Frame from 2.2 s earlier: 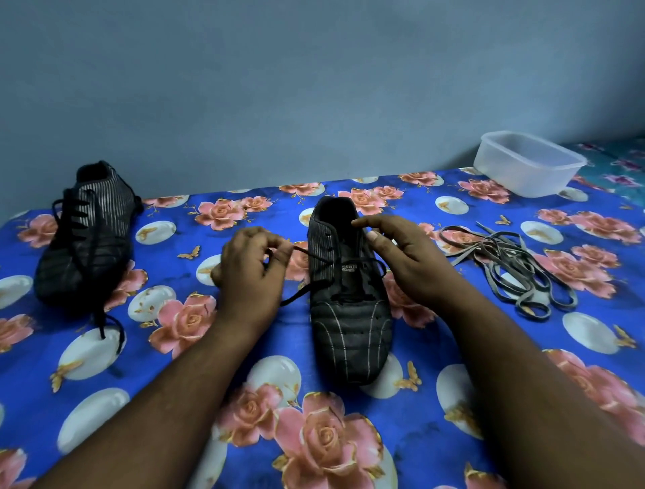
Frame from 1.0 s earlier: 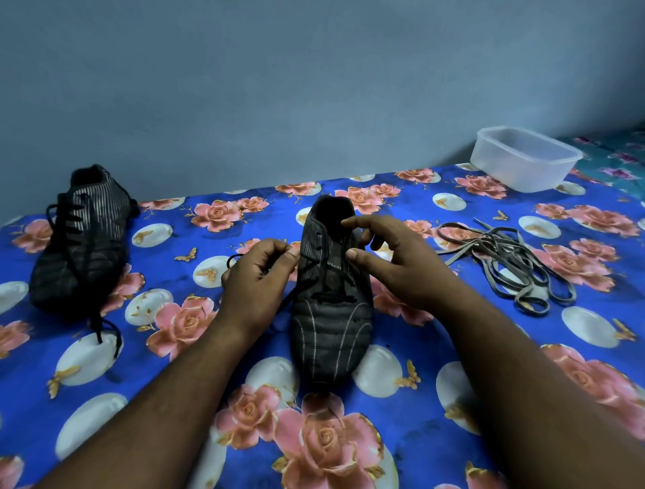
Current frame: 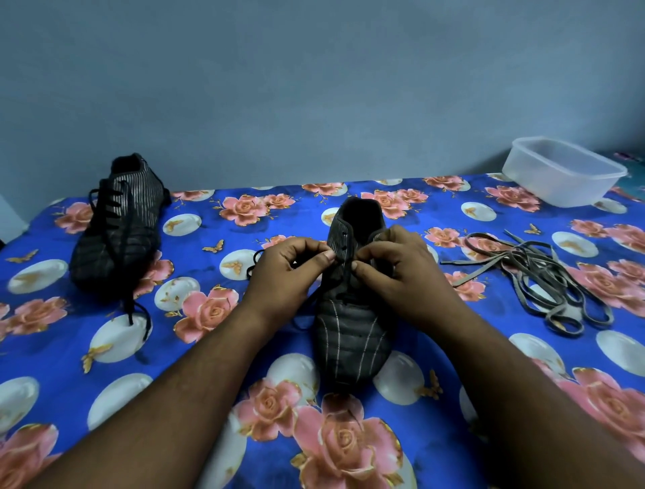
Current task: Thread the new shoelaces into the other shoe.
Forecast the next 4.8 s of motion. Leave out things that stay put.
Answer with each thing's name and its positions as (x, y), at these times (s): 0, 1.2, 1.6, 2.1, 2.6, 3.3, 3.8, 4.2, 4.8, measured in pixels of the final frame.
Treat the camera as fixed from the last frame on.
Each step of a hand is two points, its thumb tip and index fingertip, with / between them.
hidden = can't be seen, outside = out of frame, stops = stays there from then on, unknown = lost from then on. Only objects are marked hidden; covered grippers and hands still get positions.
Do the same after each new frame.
black shoe with white stitching: (353, 297) (360, 299) (361, 299) (368, 295) (368, 296) (363, 299) stops
black shoelace: (336, 266) (350, 277) (363, 259) (405, 244) (420, 253) (360, 276) (391, 237) (375, 269) (345, 237)
left hand: (327, 255)/(330, 255) (353, 266)/(350, 286) (343, 264)/(355, 264) (361, 280)/(351, 274) (357, 279)/(351, 284) (356, 273)/(349, 278) (327, 255)/(328, 263) (369, 269)/(375, 271) (285, 224)/(281, 222)
right hand: (352, 263)/(352, 262) (340, 286)/(345, 269) (367, 249)/(362, 250) (494, 190)/(476, 202) (533, 209)/(513, 221) (359, 268)/(364, 273) (483, 191)/(477, 222) (377, 261)/(383, 282) (412, 228)/(410, 246)

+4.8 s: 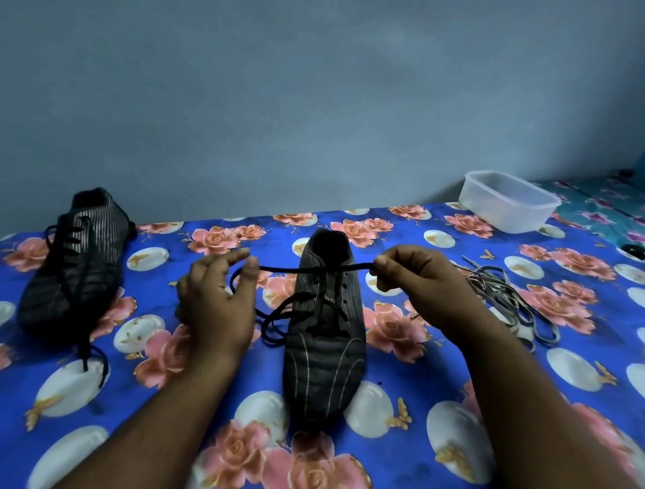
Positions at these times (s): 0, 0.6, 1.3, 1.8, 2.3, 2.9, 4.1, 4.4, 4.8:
black shoelace: (312, 270) (337, 293) (336, 295) (335, 303) (339, 310) stops
left hand: (253, 259)/(250, 255) (324, 293)/(325, 286) (331, 297)/(331, 294) (324, 297)/(325, 297) (329, 301)/(330, 297) stops
right hand: (375, 260)/(374, 277) (352, 292)/(353, 295) (352, 281)/(335, 273) (356, 294)/(345, 279) (353, 306)/(355, 294) (351, 307)/(350, 299) (348, 306)/(347, 297) (345, 310)/(345, 303) (341, 310)/(344, 297)

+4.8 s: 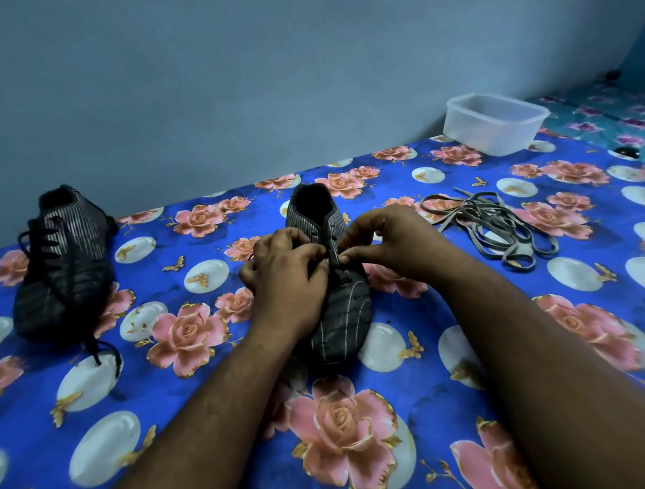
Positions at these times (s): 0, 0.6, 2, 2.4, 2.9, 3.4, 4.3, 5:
black shoelace: (334, 262) (336, 260) (343, 248) (330, 254) (337, 253) (337, 250) (350, 249) (325, 240)
left hand: (324, 258)/(327, 255) (326, 254)/(326, 244) (322, 268)/(292, 225) (281, 243)/(289, 255) (292, 250)/(296, 259) (277, 245)/(280, 250) (326, 245)/(288, 229) (319, 244)/(284, 234)
right hand: (338, 260)/(338, 248) (341, 249)/(342, 251) (385, 205)/(388, 207) (369, 220)/(367, 203) (373, 227)/(377, 223) (378, 225)/(381, 223) (380, 224)/(380, 218) (328, 235)/(324, 232)

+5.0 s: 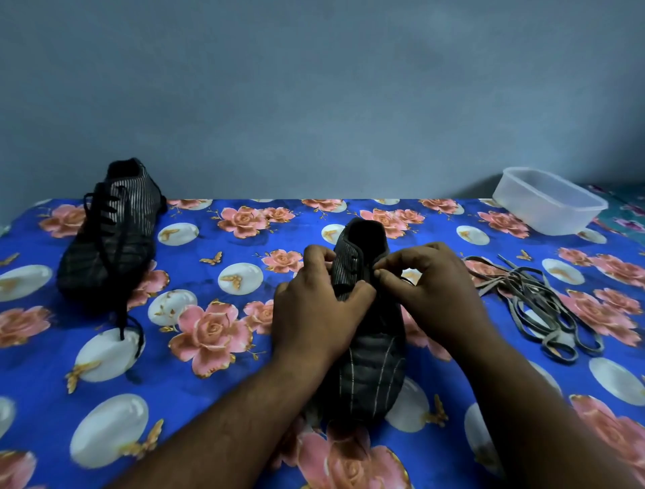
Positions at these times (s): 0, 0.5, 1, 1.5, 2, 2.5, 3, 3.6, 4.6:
black shoelace: (370, 276) (367, 284) (359, 283) (338, 269) (358, 285) (332, 268) (357, 285) (346, 276) (364, 287)
left hand: (367, 279)/(333, 259) (365, 279)/(352, 269) (352, 276)/(350, 274) (300, 252)/(305, 255) (352, 283)/(350, 279) (269, 243)/(269, 243) (345, 274)/(344, 275) (309, 247)/(300, 241) (339, 272)/(343, 271)
right hand: (376, 272)/(374, 269) (367, 275)/(368, 269) (366, 274)/(360, 277) (394, 260)/(381, 259) (393, 262)/(381, 261) (394, 261)/(383, 262) (394, 261)/(382, 261) (392, 265)/(384, 257) (390, 302)/(397, 296)

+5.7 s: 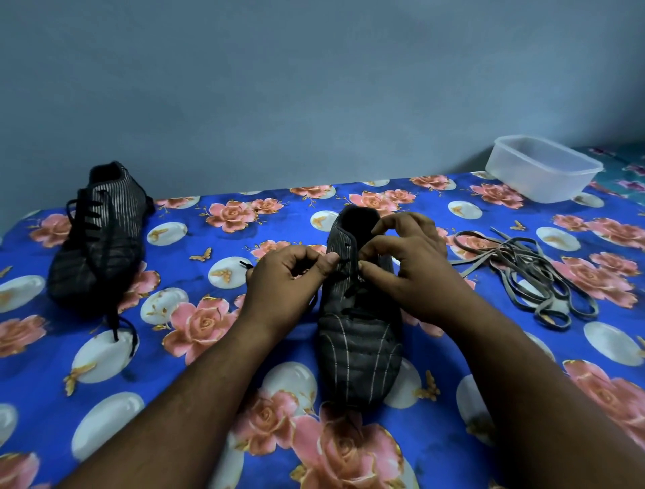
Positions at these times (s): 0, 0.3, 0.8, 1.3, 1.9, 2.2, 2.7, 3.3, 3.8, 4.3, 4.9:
black shoelace: (345, 270) (343, 268) (345, 273) (341, 274) (345, 273) (343, 272) (346, 275) (340, 271) (339, 271) (334, 274) (319, 271)
left hand: (336, 250)/(330, 271) (331, 256)/(335, 265) (341, 244)/(334, 279) (335, 254)/(334, 285) (339, 264)/(336, 272) (332, 261)/(332, 263) (339, 263)/(338, 267) (319, 258)/(318, 259) (317, 270)/(310, 274) (314, 287)/(304, 296) (297, 278)/(285, 275)
right hand: (358, 264)/(362, 264) (356, 264)/(358, 263) (352, 267)/(355, 262) (353, 266)/(354, 262) (354, 258)/(354, 259) (351, 267)/(355, 264) (352, 264)/(352, 259) (379, 246)/(363, 241) (382, 247)/(372, 240) stops

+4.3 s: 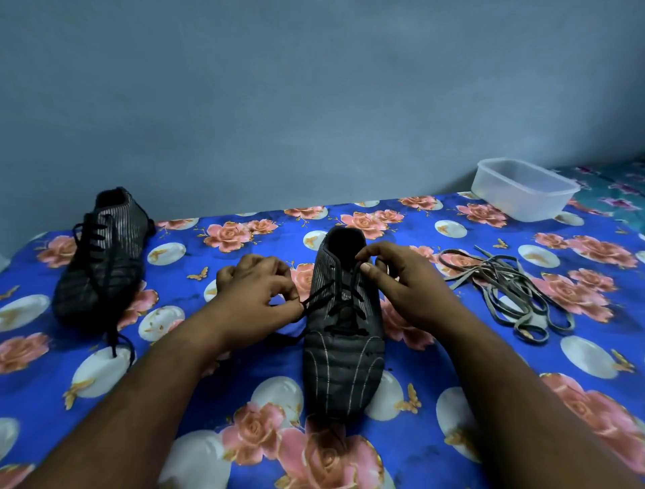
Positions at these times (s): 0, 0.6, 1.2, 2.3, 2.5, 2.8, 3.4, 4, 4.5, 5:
black shoe with white stitching: (343, 323) (345, 322) (347, 322) (348, 328) (355, 325) (358, 323) (352, 324) stops
black shoelace: (322, 291) (308, 288) (286, 262) (314, 302) (320, 288) (365, 273) (365, 282) (367, 261) (363, 277) (345, 246)
left hand: (302, 304)/(293, 312) (286, 296)/(276, 292) (202, 232)/(198, 228) (338, 294)/(339, 318) (322, 253)/(333, 276) (352, 282)/(353, 283) (339, 280)/(342, 288) (323, 271)/(324, 280) (359, 281)/(366, 263) (285, 243)/(294, 247)
right hand: (364, 266)/(360, 262) (363, 268)/(358, 263) (366, 267)/(360, 263) (325, 302)/(323, 287) (340, 279)/(337, 273) (384, 238)/(381, 237) (419, 236)/(408, 217) (431, 232)/(420, 251) (369, 273)/(377, 290) (407, 238)/(407, 262)

